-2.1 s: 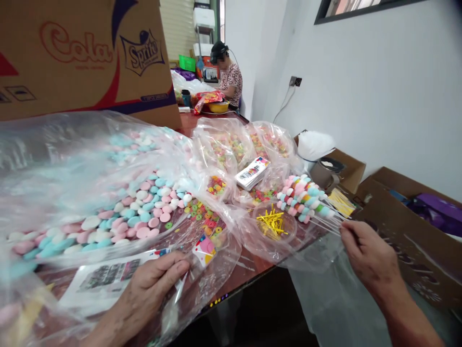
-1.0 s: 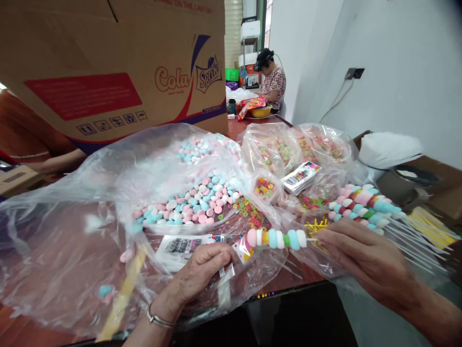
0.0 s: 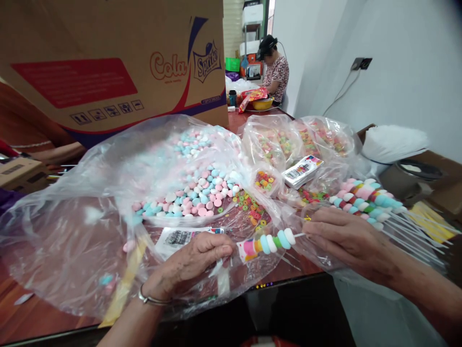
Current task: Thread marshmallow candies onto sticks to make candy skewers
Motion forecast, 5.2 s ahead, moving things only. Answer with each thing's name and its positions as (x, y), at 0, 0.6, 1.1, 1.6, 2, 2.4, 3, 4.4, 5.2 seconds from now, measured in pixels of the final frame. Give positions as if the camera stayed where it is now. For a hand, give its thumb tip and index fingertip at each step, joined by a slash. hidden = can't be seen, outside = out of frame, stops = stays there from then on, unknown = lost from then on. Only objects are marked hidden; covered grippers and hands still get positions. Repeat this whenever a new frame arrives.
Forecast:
marshmallow candy skewer: (269, 244) (261, 241) (252, 248) (248, 245) (246, 249) (244, 254) (247, 254) (233, 274) (234, 284)
clear printed candy wrapper: (231, 260) (232, 258) (239, 255) (242, 249) (243, 251) (241, 257) (245, 256) (233, 275) (234, 284)
left hand: (233, 247)/(227, 267) (246, 258)/(240, 264) (258, 261)/(259, 255) (262, 255)/(255, 249) (266, 255)/(260, 246) (253, 271)/(255, 252) (266, 266)/(260, 251) (252, 248)/(250, 249) (265, 253)/(257, 275)
right hand: (316, 237)/(300, 238) (302, 229)/(293, 234) (284, 234)/(280, 243) (278, 226)/(281, 234) (265, 237)/(268, 243) (272, 231)/(271, 238) (258, 242)/(267, 251) (249, 250)/(243, 232) (270, 264)/(253, 249)

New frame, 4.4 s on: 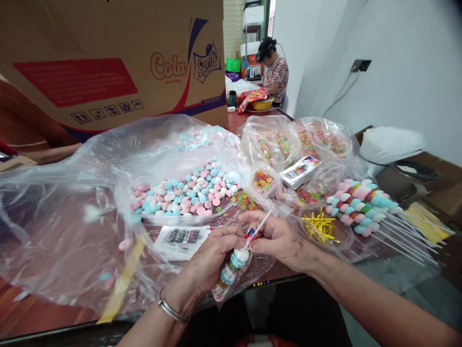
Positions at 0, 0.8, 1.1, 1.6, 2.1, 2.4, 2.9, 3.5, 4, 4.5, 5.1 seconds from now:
marshmallow candy skewer: (230, 271) (231, 281) (237, 266) (246, 245) (250, 254) (250, 253) (253, 257) (257, 267) (254, 261) (256, 253) (251, 229)
clear printed candy wrapper: (230, 272) (231, 281) (237, 266) (246, 245) (250, 254) (249, 254) (252, 260) (256, 268) (254, 262) (256, 255) (251, 230)
gold twist tie: hidden hidden hidden hidden hidden hidden (311, 204) (271, 236) (265, 228) (261, 226) (255, 227)
left hand: (249, 246)/(247, 247) (262, 251)/(254, 272) (269, 262)/(263, 273) (255, 233)/(250, 248) (261, 237)/(256, 250) (261, 235)/(255, 247) (266, 237)/(258, 247) (271, 235)/(265, 237) (266, 228)/(259, 234) (266, 226)/(262, 234) (264, 257)/(270, 260)
right hand: (246, 248)/(240, 230) (267, 261)/(250, 247) (268, 261)/(271, 263) (329, 210)/(325, 216) (332, 214)/(329, 216) (335, 209)/(325, 210) (331, 209)/(325, 210) (285, 242)/(288, 256) (274, 233)/(268, 241) (271, 233)/(269, 242) (273, 253)/(269, 253)

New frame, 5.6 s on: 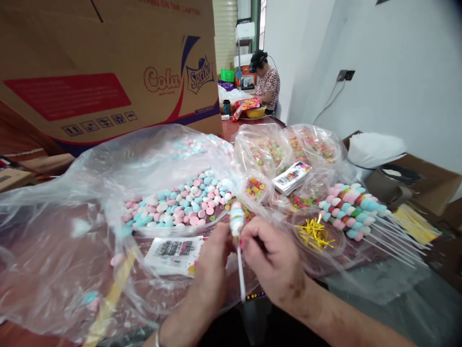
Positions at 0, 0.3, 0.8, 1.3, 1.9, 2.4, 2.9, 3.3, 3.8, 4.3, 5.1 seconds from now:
marshmallow candy skewer: (237, 220) (226, 220) hidden hidden hidden hidden hidden hidden hidden hidden hidden
clear printed candy wrapper: (237, 220) (226, 220) hidden hidden hidden hidden hidden hidden hidden hidden hidden
marshmallow candy skewer: hidden hidden hidden hidden hidden hidden hidden hidden (359, 196) (358, 197) (279, 239)
clear printed candy wrapper: (175, 253) (175, 253) (175, 253) (175, 253) (188, 258) (222, 248) (237, 258) (251, 256) (249, 254) (240, 254) (228, 259)
left hand: (225, 223)/(246, 237) (225, 233)/(236, 260) unknown
right hand: (247, 236)/(244, 246) (236, 240)/(236, 249) (222, 298)/(224, 312) (231, 295)/(234, 312) (233, 295)/(233, 313) (242, 243)/(238, 248) (251, 241)/(266, 257) (276, 231)/(281, 253) (396, 227)/(395, 227) (405, 228)/(398, 228) (335, 246)/(319, 239)

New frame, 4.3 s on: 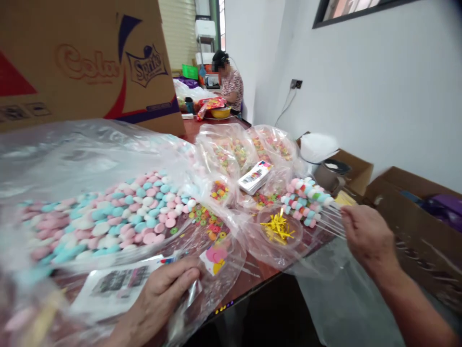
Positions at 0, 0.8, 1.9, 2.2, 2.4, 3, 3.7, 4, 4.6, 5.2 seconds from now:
marshmallow candy skewer: (312, 192) (244, 247) (244, 266) (235, 269) (234, 273) (220, 280) (221, 301) (218, 312) (218, 315) (211, 316)
clear printed candy wrapper: (201, 275) (187, 284) (188, 295) (190, 295) (192, 302) (195, 297) (194, 335) outside outside outside
left hand: (204, 268)/(204, 283) (190, 277)/(191, 296) (196, 282)/(189, 305) (198, 285)/(190, 308) (203, 305)/(200, 315) (225, 304)/(220, 296) (235, 339)/(229, 288) outside/(206, 346) outside/(222, 332) outside/(223, 338)
right hand: (345, 214)/(341, 215) (294, 244)/(280, 240) (285, 249)/(274, 250) (278, 250)/(269, 257) (276, 250)/(267, 256) (254, 252)/(255, 262) (248, 257)/(258, 268) (247, 262)/(255, 274) (242, 261)/(254, 271) (238, 257)/(241, 264)

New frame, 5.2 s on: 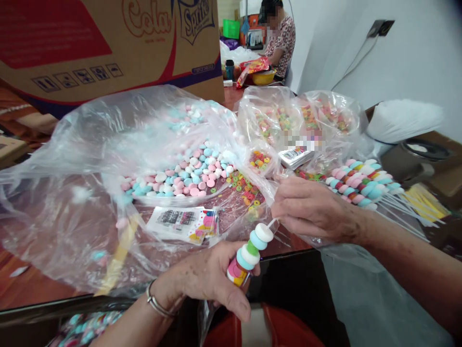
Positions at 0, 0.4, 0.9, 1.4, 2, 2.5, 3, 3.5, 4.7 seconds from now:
marshmallow candy skewer: (248, 256) (247, 250) (252, 252) (242, 257) (245, 257) (239, 272) (234, 264) (242, 229) (225, 265)
clear printed candy wrapper: (227, 282) (234, 257) (247, 257) (236, 261) (239, 263) (236, 276) (233, 266) (242, 229) (224, 267)
left hand: (257, 342)/(253, 276) (261, 278)/(248, 250) (276, 283)/(264, 225) (257, 300)/(251, 265) (264, 300)/(257, 268) (275, 278)/(268, 255) (248, 221)/(249, 235) (241, 206)/(248, 218) (250, 234)/(249, 251)
right hand: (279, 217)/(279, 224) (284, 227)/(295, 243) (273, 232)/(281, 242) (277, 221)/(282, 232) (277, 221)/(285, 233) (260, 248)/(266, 250) (256, 212)/(246, 190) (238, 228)/(240, 211) (251, 222)/(251, 234)

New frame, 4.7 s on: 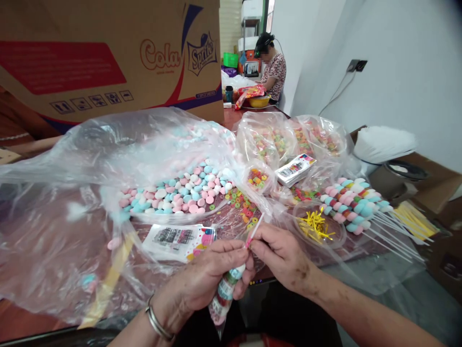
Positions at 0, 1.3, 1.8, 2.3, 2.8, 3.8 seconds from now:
marshmallow candy skewer: (227, 288) (241, 266) (242, 271) (250, 275) (242, 278) (242, 220)
clear printed candy wrapper: (226, 290) (241, 266) (242, 271) (250, 275) (242, 278) (242, 220)
gold twist tie: hidden hidden (321, 211) (256, 231) (245, 234) (250, 225)
left hand: (252, 254)/(251, 272) (259, 244)/(248, 262) (257, 245)/(252, 260) (264, 237)/(261, 248) (253, 235)/(250, 244) (250, 245)/(259, 241)
right hand: (253, 241)/(252, 255) (313, 215)/(298, 217) (328, 205)/(324, 208) (273, 237)/(267, 249) (266, 245)/(255, 244) (255, 211)/(251, 220)

